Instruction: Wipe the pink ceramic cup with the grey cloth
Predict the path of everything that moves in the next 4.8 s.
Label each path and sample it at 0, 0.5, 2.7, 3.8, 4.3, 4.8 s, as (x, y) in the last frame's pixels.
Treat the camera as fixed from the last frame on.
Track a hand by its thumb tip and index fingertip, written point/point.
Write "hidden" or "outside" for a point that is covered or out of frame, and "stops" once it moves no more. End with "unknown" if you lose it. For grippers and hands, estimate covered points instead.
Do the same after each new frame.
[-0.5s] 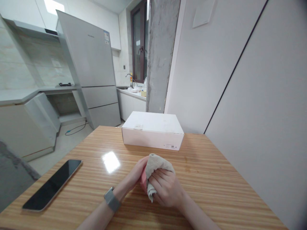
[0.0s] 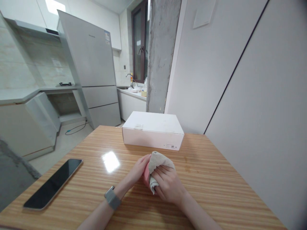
pink ceramic cup: (148, 174) (151, 168) (147, 173) hidden hidden (147, 173)
grey cloth: (159, 165) (163, 160) (159, 163) (157, 166) (162, 160) (159, 164)
left hand: (153, 155)/(158, 158) (151, 155)/(155, 161) (151, 154)/(151, 159) unknown
right hand: (153, 183)/(148, 176) (157, 173)/(152, 170) (153, 181)/(149, 172) (151, 186)/(146, 176) (157, 176)/(152, 167) (155, 185)/(149, 173)

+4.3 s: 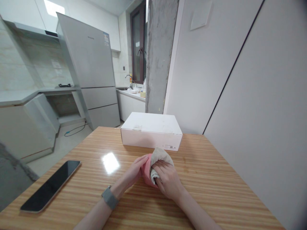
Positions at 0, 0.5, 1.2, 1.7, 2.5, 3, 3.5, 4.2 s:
pink ceramic cup: hidden (145, 174) (148, 168) (143, 176) (148, 171) (148, 174) (145, 175) (150, 166)
grey cloth: (160, 161) (157, 165) (161, 159) (154, 166) (161, 159) (160, 161) (158, 163) (163, 160)
right hand: (154, 177)/(149, 168) (152, 186)/(147, 174) (157, 175)/(150, 167) (150, 188)/(144, 176) (155, 176)/(150, 167) (154, 179)/(148, 172) (152, 184)/(146, 173) (158, 171)/(151, 166)

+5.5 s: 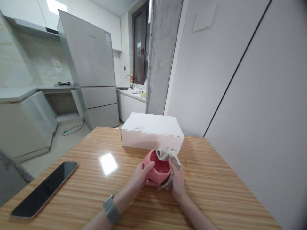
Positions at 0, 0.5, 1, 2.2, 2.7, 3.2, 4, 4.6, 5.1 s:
pink ceramic cup: (157, 167) (156, 172) (157, 167) (160, 169) (156, 174) (160, 170) (158, 170) (155, 170) (159, 174)
left hand: (155, 162)/(157, 160) (148, 155)/(160, 162) (148, 156)/(155, 155) (150, 157)/(158, 154) (149, 157)/(155, 158) (147, 155)/(158, 163) unknown
right hand: (168, 159)/(166, 155) (166, 153)/(163, 151) (171, 160)/(170, 156) (175, 159)/(171, 155) (170, 158)/(166, 155) (172, 156)/(169, 153) (172, 156)/(168, 152) (167, 158)/(164, 155) (170, 158)/(165, 156)

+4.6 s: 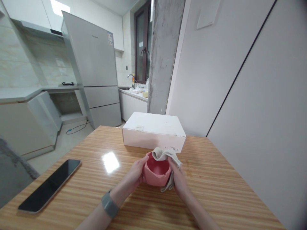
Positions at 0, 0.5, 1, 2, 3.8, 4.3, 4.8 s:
left hand: (150, 156)/(155, 156) (149, 156)/(160, 162) (151, 157)/(157, 155) (151, 158)/(160, 160) unknown

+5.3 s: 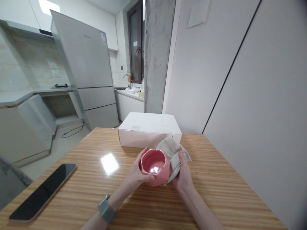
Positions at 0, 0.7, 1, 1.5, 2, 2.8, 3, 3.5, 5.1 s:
pink ceramic cup: (155, 167) (157, 166) (152, 162) (149, 156) (150, 157) (156, 166) (152, 160) (149, 158) (155, 164)
grey cloth: (173, 157) (171, 156) (169, 158) (160, 163) (165, 163) (170, 166) (165, 164) (157, 174) (169, 169)
left hand: (156, 178)/(149, 148) (150, 161)/(154, 159) (141, 154)/(155, 153) (141, 155)/(150, 153) (154, 167)/(140, 145) (146, 158)/(156, 159) (144, 155)/(153, 155) (152, 164)/(140, 147) (151, 161)/(147, 152)
right hand: (178, 150)/(168, 149) (174, 150)/(161, 150) (168, 157)/(162, 151) (160, 162)/(152, 158) (168, 154)/(156, 154) (172, 153)/(164, 153) (167, 153)/(158, 152) (160, 158)/(151, 156) (170, 155)/(165, 155)

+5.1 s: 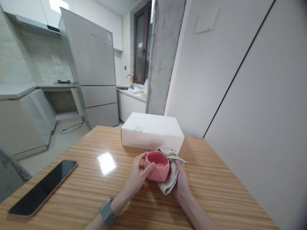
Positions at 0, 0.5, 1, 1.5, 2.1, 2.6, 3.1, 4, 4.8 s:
pink ceramic cup: (157, 166) (158, 171) (159, 169) (160, 168) (158, 170) (159, 169) (159, 168) (199, 170) (195, 169)
grey cloth: (171, 171) (172, 174) (173, 171) (174, 173) (171, 177) (172, 177) (192, 191) (203, 206) (219, 218)
left hand: (153, 163)/(149, 153) (150, 165)/(151, 154) (149, 157)/(153, 158) (151, 159)/(152, 154) (146, 156)/(152, 150) (163, 187)/(154, 149) (162, 187)/(153, 152) (209, 183)/(197, 156) (181, 186)/(182, 179)
right hand: (172, 158)/(168, 157) (171, 158)/(165, 156) (175, 158)/(170, 156) (174, 156)/(165, 155) (168, 158)/(161, 158) (169, 158)/(161, 157) (194, 182)/(188, 188) (215, 195)/(215, 188) (199, 201)/(195, 195)

